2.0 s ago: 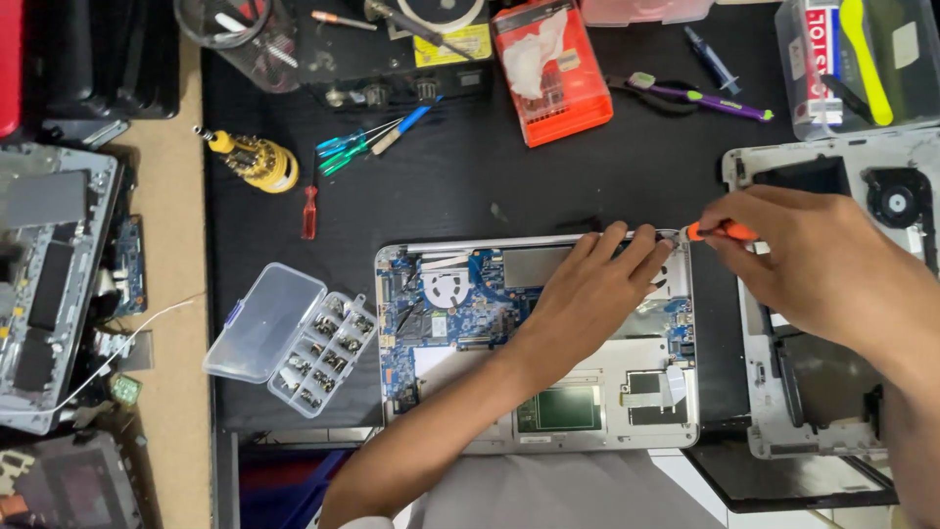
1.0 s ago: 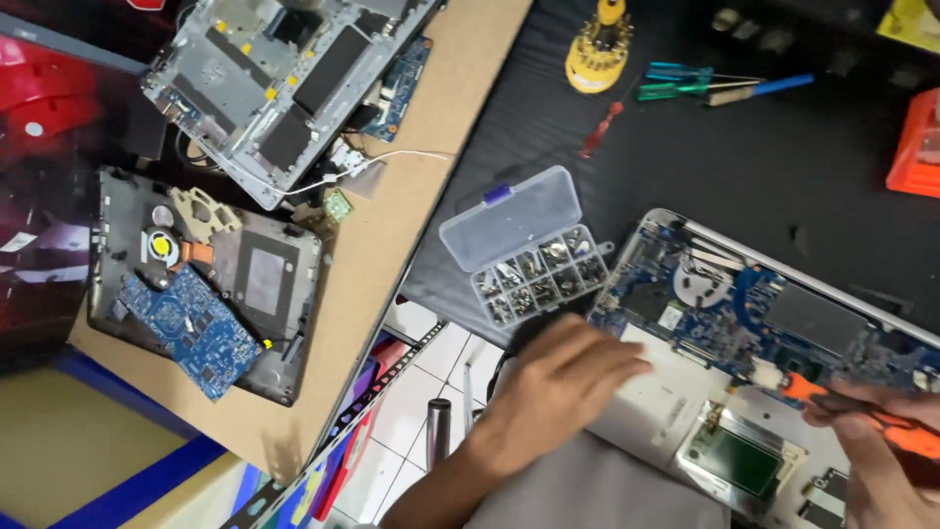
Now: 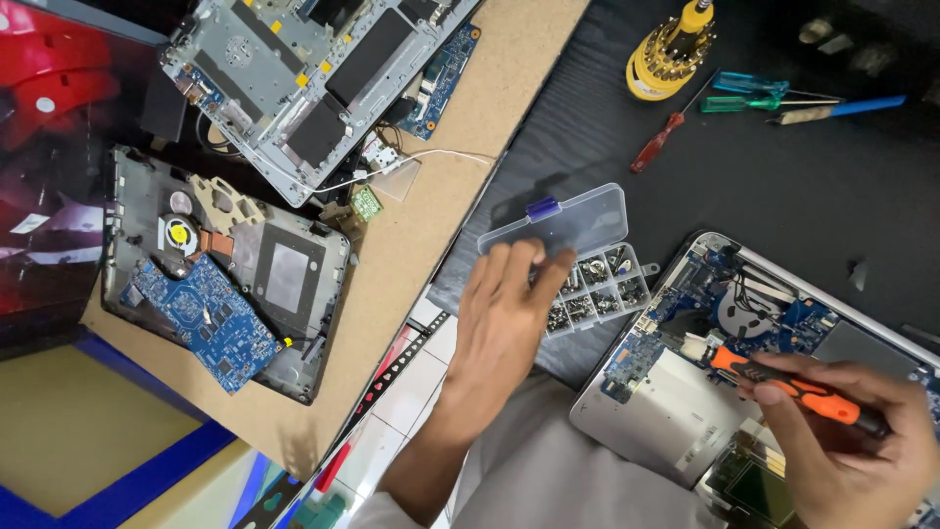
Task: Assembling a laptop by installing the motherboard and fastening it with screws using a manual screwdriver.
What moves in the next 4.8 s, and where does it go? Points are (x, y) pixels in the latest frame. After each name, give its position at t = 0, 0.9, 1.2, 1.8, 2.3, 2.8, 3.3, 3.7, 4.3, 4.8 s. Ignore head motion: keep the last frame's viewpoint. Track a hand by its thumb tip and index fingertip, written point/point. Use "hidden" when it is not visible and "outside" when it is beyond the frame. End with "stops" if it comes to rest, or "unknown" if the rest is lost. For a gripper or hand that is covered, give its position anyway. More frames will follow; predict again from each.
orange and black screwdriver: (790, 385) (801, 398) (795, 395) (773, 383) (708, 315) (662, 291) (740, 323) (756, 343) (757, 353) (751, 354)
tiny screw: hidden hidden hidden hidden hidden hidden hidden (621, 314) (625, 325) (639, 350)
left hand: (538, 276)/(568, 255) (544, 257)/(582, 246) (539, 280)/(577, 273) (553, 288)/(582, 271) (557, 303)/(568, 288) (552, 295)/(562, 281) (595, 312)/(595, 277) (610, 327)/(619, 296) (610, 331)/(627, 307) (649, 363)/(652, 326)
right hand: (763, 382)/(815, 378) (775, 387)/(831, 379) (772, 386)/(827, 377) (743, 377)/(802, 371) (686, 311)/(748, 301) (645, 298)/(690, 279) (732, 319)/(780, 311) (754, 342)/(804, 336) (753, 360)/(807, 356) (754, 358)/(793, 344)

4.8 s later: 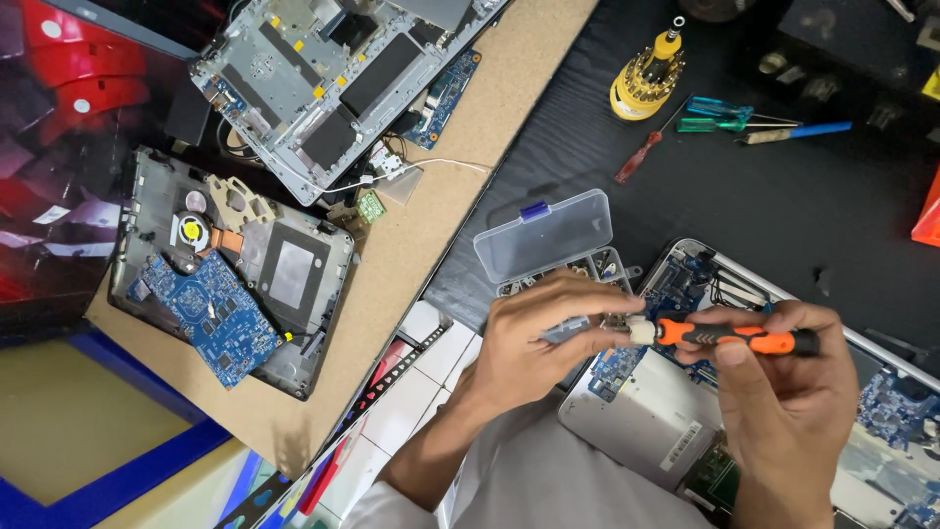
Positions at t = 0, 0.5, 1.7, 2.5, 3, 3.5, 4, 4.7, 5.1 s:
orange and black screwdriver: (726, 338) (720, 341) (817, 338) (783, 403) (812, 392) (810, 383) (811, 376) (785, 362) (696, 304)
tiny screw: (623, 326) (632, 346) hidden hidden hidden hidden hidden hidden hidden
left hand: (632, 340)/(634, 302) (645, 362)/(646, 334) (593, 291)/(592, 276) (609, 360)/(616, 357) (587, 282)/(591, 264) (601, 334)/(582, 284) (607, 329)/(583, 288) (597, 345)/(579, 309) (618, 359)/(590, 300)
right hand: (728, 341)/(763, 329) (738, 344)/(751, 325) (843, 348)/(847, 347) (785, 401)/(814, 400) (820, 389)/(853, 390) (816, 374)/(850, 382) (822, 374)/(844, 376) (779, 355)/(824, 349) (679, 302)/(704, 288)

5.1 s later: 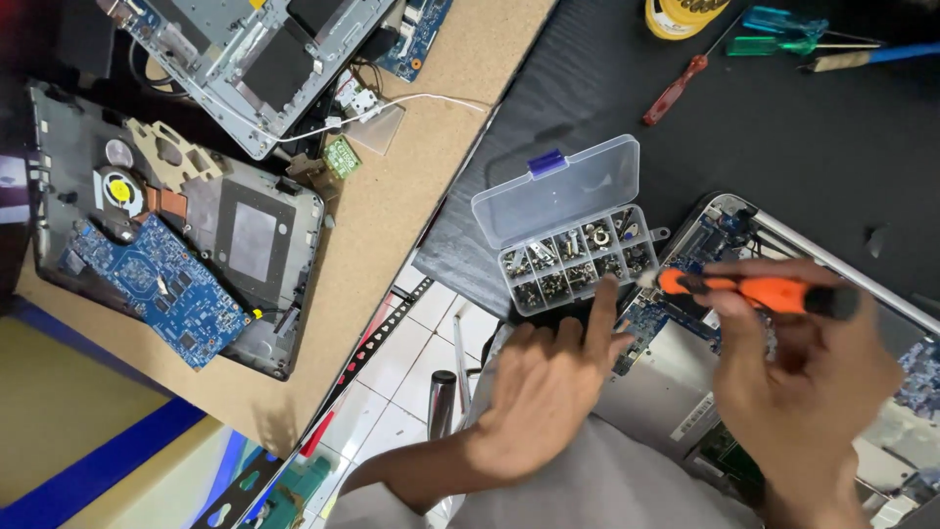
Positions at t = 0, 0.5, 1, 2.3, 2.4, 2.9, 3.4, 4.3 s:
orange and black screwdriver: (743, 289) (670, 254) (714, 266) (836, 282) (849, 288) outside outside outside
tiny screw: hidden hidden hidden (680, 313) (704, 320) (830, 425) outside outside
left hand: (636, 343)/(608, 276) (635, 338)/(605, 268) (636, 339)/(607, 269) (635, 306)/(621, 269) (686, 345)/(665, 301) (924, 514)/outside outside outside
right hand: (722, 287)/(754, 270) (660, 255)/(676, 242) (695, 260)/(726, 248) (882, 273)/(841, 258) (903, 284)/(854, 269) outside outside outside

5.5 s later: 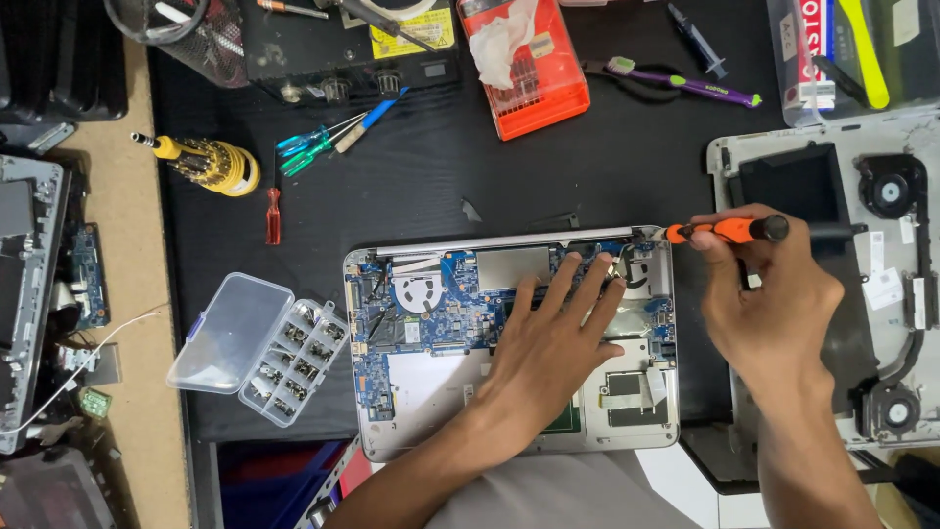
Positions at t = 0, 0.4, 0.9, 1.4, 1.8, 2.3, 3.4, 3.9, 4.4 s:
orange and black screwdriver: (720, 231) (758, 258) (617, 303) (552, 315) (532, 307) (518, 307) (517, 319) (509, 313) (497, 317)
left hand: (616, 346)/(617, 281) (608, 338)/(594, 291) (429, 378)/(436, 355) (267, 434)/(259, 434) (199, 395)/(196, 391) (244, 364)/(244, 362) (268, 384)/(274, 373) (255, 364)/(254, 372) (248, 392)/(257, 375)
right hand: (708, 229)/(732, 222) (757, 259)/(787, 248) (638, 308)/(631, 298) (555, 309)/(562, 288) (546, 303)/(544, 272) (528, 295)/(532, 274) (524, 310)/(534, 291) (518, 302)/(525, 286) (505, 309)/(518, 288)

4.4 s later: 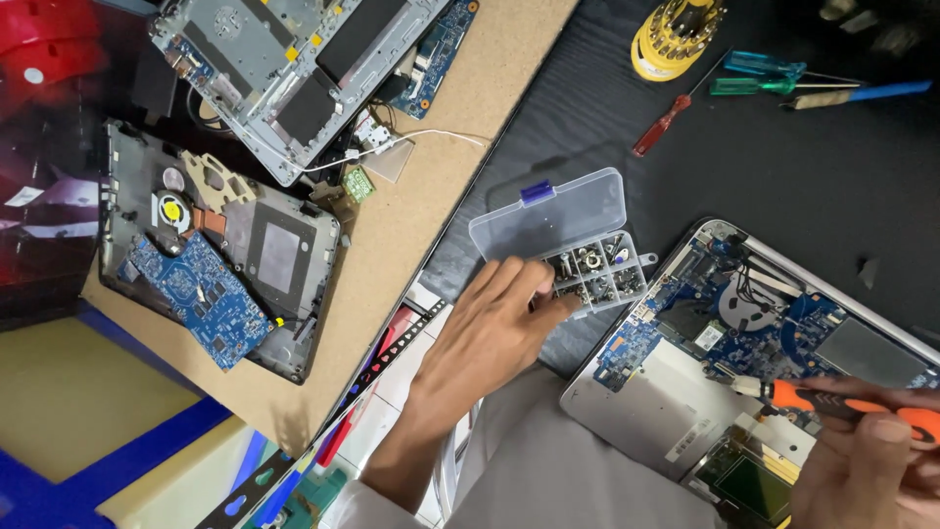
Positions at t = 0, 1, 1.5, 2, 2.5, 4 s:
orange and black screwdriver: (843, 408) (852, 414) (856, 417) (860, 418) (853, 416) (622, 378)
left hand: (546, 299)/(576, 295) (539, 312)/(558, 300) (534, 313)/(568, 302) (554, 353)/(567, 315) (591, 361)/(569, 290) (541, 355)/(544, 316)
right hand: (887, 420)/(899, 403) (893, 425)/(910, 411) (900, 433)/(914, 415) (902, 437)/(916, 416) (895, 429)/(908, 411) (612, 399)/(618, 367)

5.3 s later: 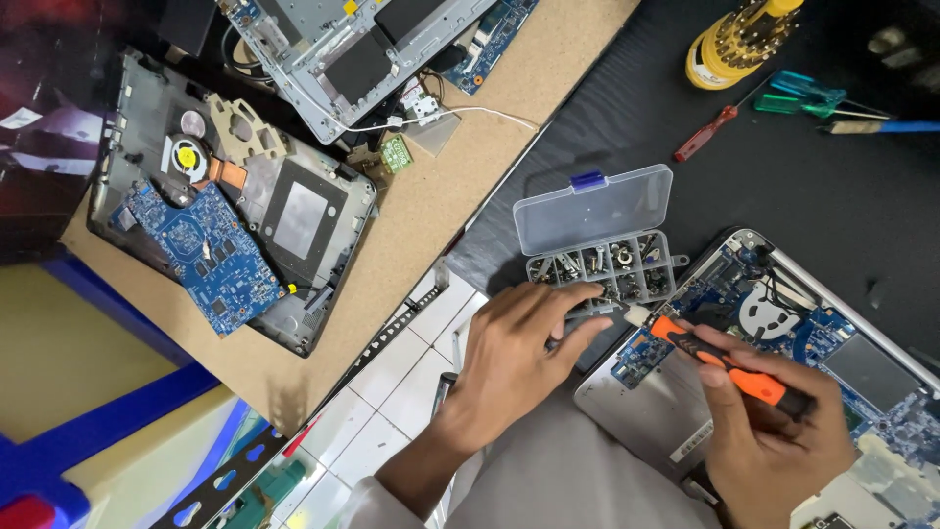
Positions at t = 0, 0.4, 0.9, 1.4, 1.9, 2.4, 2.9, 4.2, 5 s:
orange and black screwdriver: (723, 363) (731, 372) (729, 383) (733, 387) (734, 389) (734, 397) (734, 397) (740, 365) (744, 368)
tiny screw: (607, 303) (618, 310) (621, 313) (622, 316) (624, 310) (625, 313) (621, 315) (620, 318) (632, 326)
left hand: (611, 322)/(598, 294) (618, 317)/(605, 306) (614, 316)/(613, 310) (615, 319)/(614, 313) (619, 320)/(620, 301) (617, 317)/(624, 302) (612, 317)/(617, 306) (616, 325)/(612, 314) (634, 335)/(620, 333)
right hand: (708, 360)/(737, 362) (720, 371)/(748, 374) (713, 377)/(745, 382) (713, 381)/(743, 385) (714, 383)/(743, 389) (716, 400)/(750, 400) (715, 397)/(748, 400) (742, 368)/(765, 365) (744, 368)/(765, 367)

